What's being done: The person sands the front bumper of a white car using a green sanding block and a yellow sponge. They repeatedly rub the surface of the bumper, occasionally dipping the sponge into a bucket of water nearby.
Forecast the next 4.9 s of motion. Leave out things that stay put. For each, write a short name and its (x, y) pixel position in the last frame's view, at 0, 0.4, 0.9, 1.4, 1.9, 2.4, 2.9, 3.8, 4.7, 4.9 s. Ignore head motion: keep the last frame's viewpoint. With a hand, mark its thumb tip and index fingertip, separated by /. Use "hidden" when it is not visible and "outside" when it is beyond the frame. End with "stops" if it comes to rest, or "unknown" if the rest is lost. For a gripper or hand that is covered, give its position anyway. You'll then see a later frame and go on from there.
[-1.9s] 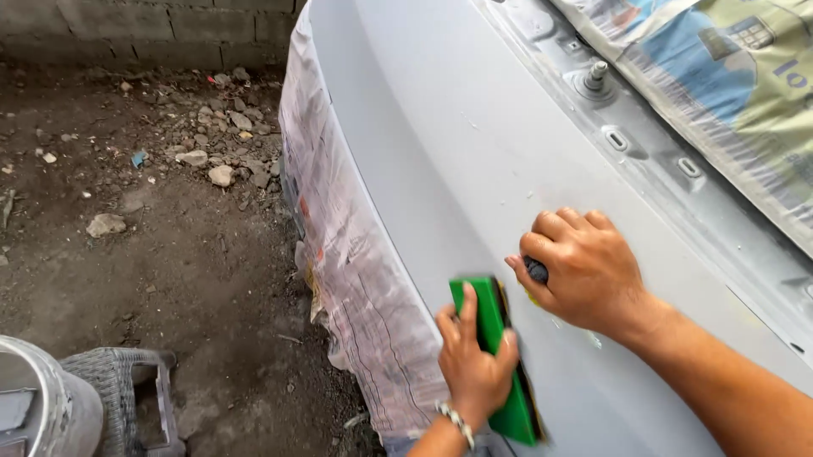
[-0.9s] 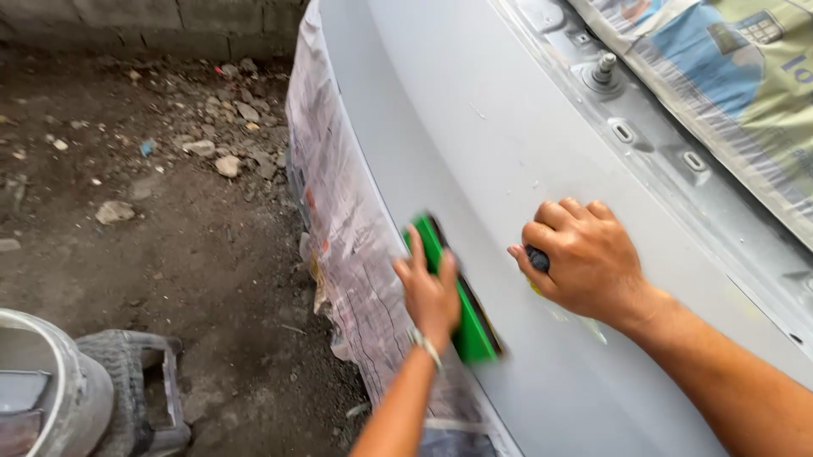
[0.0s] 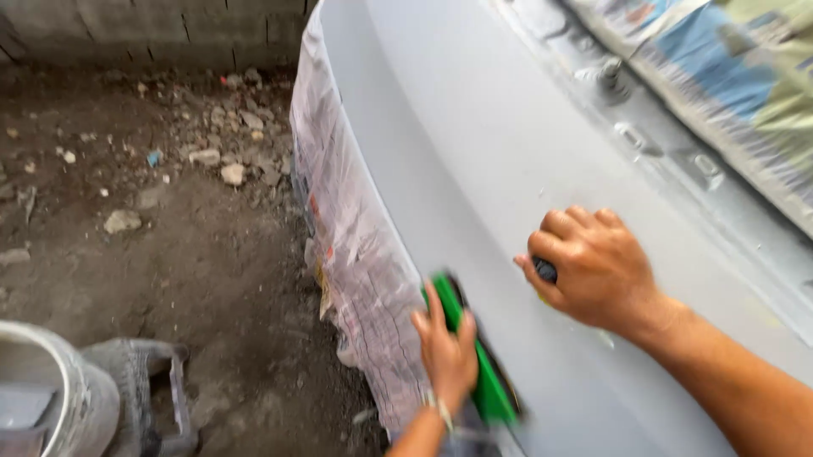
green sanding block: (474, 349) (458, 316) (447, 308) (489, 391) (485, 355) (478, 355) (528, 447) (522, 435) (463, 331) (478, 357)
yellow and dark gray sponge: (545, 273) (546, 270) (545, 274) (544, 273) (539, 264) (536, 265) (538, 269) (537, 274) (528, 265) (538, 265)
left hand: (470, 315)/(425, 283) (455, 284)/(408, 260) (443, 274)/(398, 250) (480, 338)/(432, 303) (482, 321)/(431, 289) (478, 327)/(428, 297) (521, 400)/(467, 358) (527, 405)/(466, 363) (455, 297)/(409, 271) (475, 323)/(429, 290)

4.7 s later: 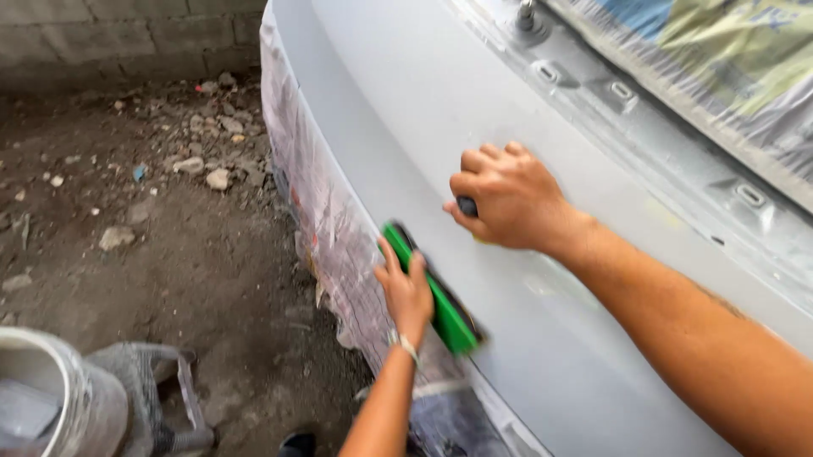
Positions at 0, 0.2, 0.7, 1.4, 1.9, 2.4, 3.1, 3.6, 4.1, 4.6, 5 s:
green sanding block: (432, 288) (447, 309) (418, 255) (463, 286) (425, 200) (443, 226) (479, 310) (431, 232) (449, 233) (430, 238) (402, 188)
yellow and dark gray sponge: (467, 208) (474, 206) (474, 216) (471, 205) (486, 181) (512, 218) (458, 191) (491, 225) (504, 184) (490, 193) (474, 189)
left hand: (420, 257)/(377, 239) (441, 278)/(397, 254) (420, 226)/(377, 203) (469, 260)/(418, 226) (431, 175)/(384, 150) (448, 206)/(399, 175) (484, 281)/(432, 242) (428, 196)/(383, 173) (444, 201)/(394, 177) (432, 216)/(385, 193) (404, 163)/(359, 143)
right hand: (450, 206)/(473, 201) (454, 205)/(473, 194) (451, 216)/(474, 205) (450, 204)/(469, 193) (459, 170)/(480, 171) (488, 212)/(509, 207) (465, 188)/(471, 187) (480, 223)/(498, 214) (474, 187)/(501, 185) (467, 199)/(492, 193) (454, 189)/(478, 183)

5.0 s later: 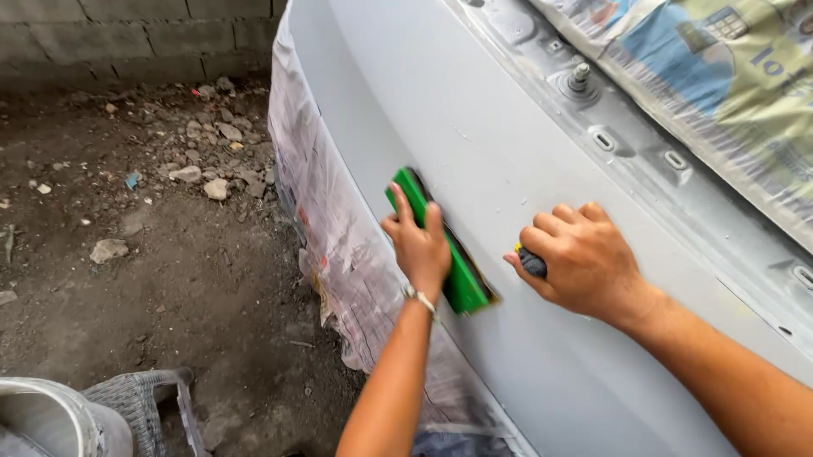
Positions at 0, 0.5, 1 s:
green sanding block: (441, 241) (483, 305) (448, 268)
yellow and dark gray sponge: (531, 261) (491, 207) (486, 195)
left hand: (444, 218)/(396, 193) (496, 284)/(451, 238) (453, 243)/(411, 212)
right hand: (509, 260)/(535, 255) (471, 199)/(495, 198) (465, 187)/(490, 188)

